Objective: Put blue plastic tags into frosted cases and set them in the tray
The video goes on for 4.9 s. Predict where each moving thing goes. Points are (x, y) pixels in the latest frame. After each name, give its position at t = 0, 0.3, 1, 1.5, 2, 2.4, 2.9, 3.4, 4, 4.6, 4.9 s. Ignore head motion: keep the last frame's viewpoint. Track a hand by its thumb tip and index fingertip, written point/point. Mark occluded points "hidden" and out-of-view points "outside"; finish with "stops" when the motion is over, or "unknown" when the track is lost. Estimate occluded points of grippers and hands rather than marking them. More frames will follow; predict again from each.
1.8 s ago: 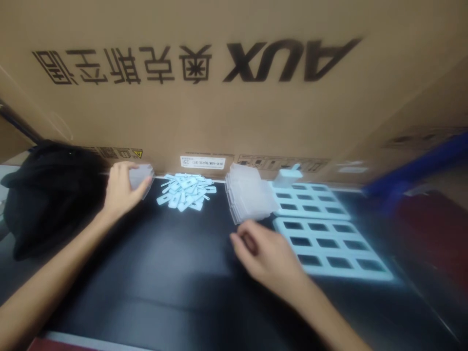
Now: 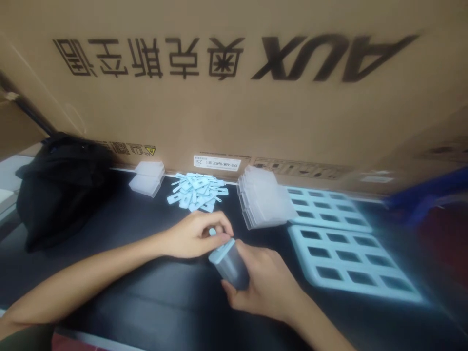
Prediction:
frosted plastic case: (233, 267) (233, 270) (232, 274) (227, 276) (227, 275) (228, 276) (228, 264) (226, 259) (133, 180) hidden hidden
blue plastic stick: (213, 233) (188, 183) hidden hidden hidden hidden hidden hidden hidden hidden hidden
blue slotted cap: (222, 251) (221, 253) (221, 256) (188, 198) (181, 192) hidden hidden hidden hidden hidden hidden
left hand: (231, 239)/(230, 236) (199, 173)/(190, 179) (223, 284)/(231, 248) (197, 200)/(195, 200) (185, 191)/(186, 182) (210, 291)/(236, 249) (219, 255)/(216, 235) (216, 285)/(222, 248) (131, 188)/(136, 176) (145, 201)/(131, 168) (146, 200)/(134, 169)
right hand: (228, 279)/(229, 260) (229, 283)/(237, 270) (226, 290)/(228, 274) (227, 297)/(234, 280) (225, 294)/(234, 279) (225, 296)/(226, 274) (227, 257)/(234, 270) (215, 269)/(222, 265) (220, 264)/(216, 264) (237, 257)/(233, 257) (271, 229)/(285, 209)

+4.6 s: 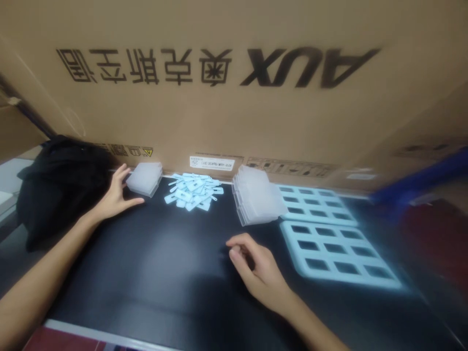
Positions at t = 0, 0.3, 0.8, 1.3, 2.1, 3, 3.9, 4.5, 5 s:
small stack of frosted cases: (145, 179) (145, 179) (145, 180) (146, 180) (149, 180) (163, 187) hidden hidden hidden
large stack of frosted cases: (257, 196) (257, 196) (257, 196) (256, 195) (255, 196) (238, 197) (242, 199) (221, 202) (231, 204)
left hand: (143, 201)/(130, 169) (145, 201)/(132, 170) (146, 200)/(136, 170) (146, 200)/(137, 171) (150, 199)/(145, 175) (163, 204)/(159, 186) (203, 260)/(226, 251) (214, 241)/(218, 231) (203, 225)/(208, 210)
right hand: (231, 250)/(227, 250) (262, 224)/(274, 204) (259, 223)/(281, 186) (256, 219)/(276, 184) (255, 220)/(274, 187) (240, 219)/(245, 199) (239, 205)/(254, 172) (198, 197)/(206, 165) (229, 213)/(235, 187)

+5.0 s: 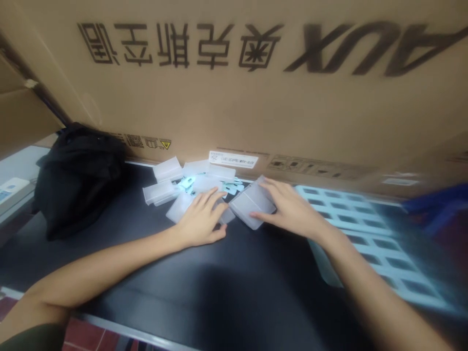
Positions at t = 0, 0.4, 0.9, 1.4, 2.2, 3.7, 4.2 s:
frosted plastic case: hidden hidden hidden hidden hidden (253, 207) (297, 212)
frosted plastic case: hidden hidden (169, 197) (108, 225) hidden (163, 228) (163, 228)
frosted plastic case: hidden hidden (156, 181) (156, 181) (151, 179) (139, 174) (139, 174)
left hand: (222, 224)/(227, 208) (198, 231)/(199, 193) (187, 231)/(188, 205) (129, 231)/(126, 212) (161, 173)/(155, 174) (220, 240)/(211, 230) (242, 206)/(233, 207)
right hand: (250, 213)/(256, 184) (243, 221)/(254, 186) (245, 192)/(243, 181) (246, 204)/(253, 187) (231, 184)/(227, 173) (257, 215)/(250, 197) (290, 216)/(292, 208)

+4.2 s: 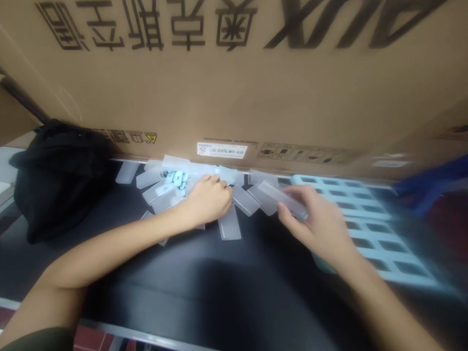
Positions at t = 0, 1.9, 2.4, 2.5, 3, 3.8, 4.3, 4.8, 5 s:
frosted plastic case: (284, 200) hidden (243, 266) (243, 264) (242, 267) (240, 265) (237, 253) (214, 252) (215, 250)
blue slotted cap: hidden (240, 268) (234, 267) (234, 266) (228, 264) (222, 268) (210, 243) (229, 250) (229, 246)
left hand: (231, 198)/(223, 200) (231, 274)/(229, 261) (233, 277)/(230, 253) (233, 277)/(229, 254) (234, 275)/(227, 255) (233, 277)/(224, 254) (226, 257)/(218, 228) (228, 266)/(225, 248) (228, 263)/(226, 243)

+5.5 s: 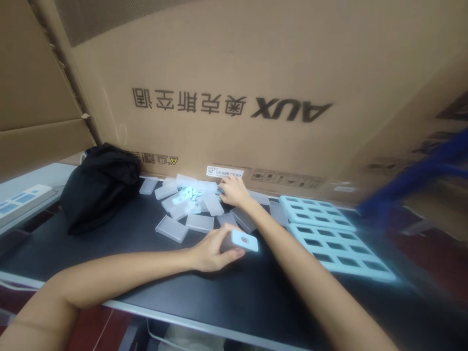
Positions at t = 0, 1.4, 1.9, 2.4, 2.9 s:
frosted plastic case: (234, 243) (234, 237) (234, 236) stops
blue slotted cap: (245, 241) (245, 233) (244, 233) (245, 229) (244, 228)
blue plastic stick: hidden hidden (222, 186) (257, 187) (264, 211)
left hand: (242, 254)/(241, 237) (243, 248)/(241, 235) (243, 246)/(241, 233) stops
right hand: (221, 193)/(219, 191) (216, 190)/(215, 192) (222, 184)/(221, 187) (245, 198)/(249, 199) (251, 220)/(254, 224)

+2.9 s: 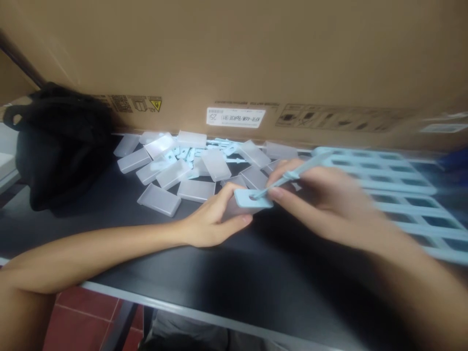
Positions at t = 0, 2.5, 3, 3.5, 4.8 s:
frosted plastic case: (237, 206) (345, 147) (341, 147) (338, 148) (345, 145)
blue slotted cap: (253, 199) (358, 132) stops
blue plastic stick: (294, 175) (376, 120) (375, 122) (374, 123) (371, 123)
frosted plastic case: (233, 188) (233, 188) (233, 188) (233, 188) (242, 231)
left hand: (249, 219)/(247, 202) (242, 232)/(256, 221) (241, 233)/(254, 219) (244, 236)/(250, 223) (254, 250)/(257, 230)
right hand: (266, 191)/(271, 197) (343, 144)/(355, 129) unknown

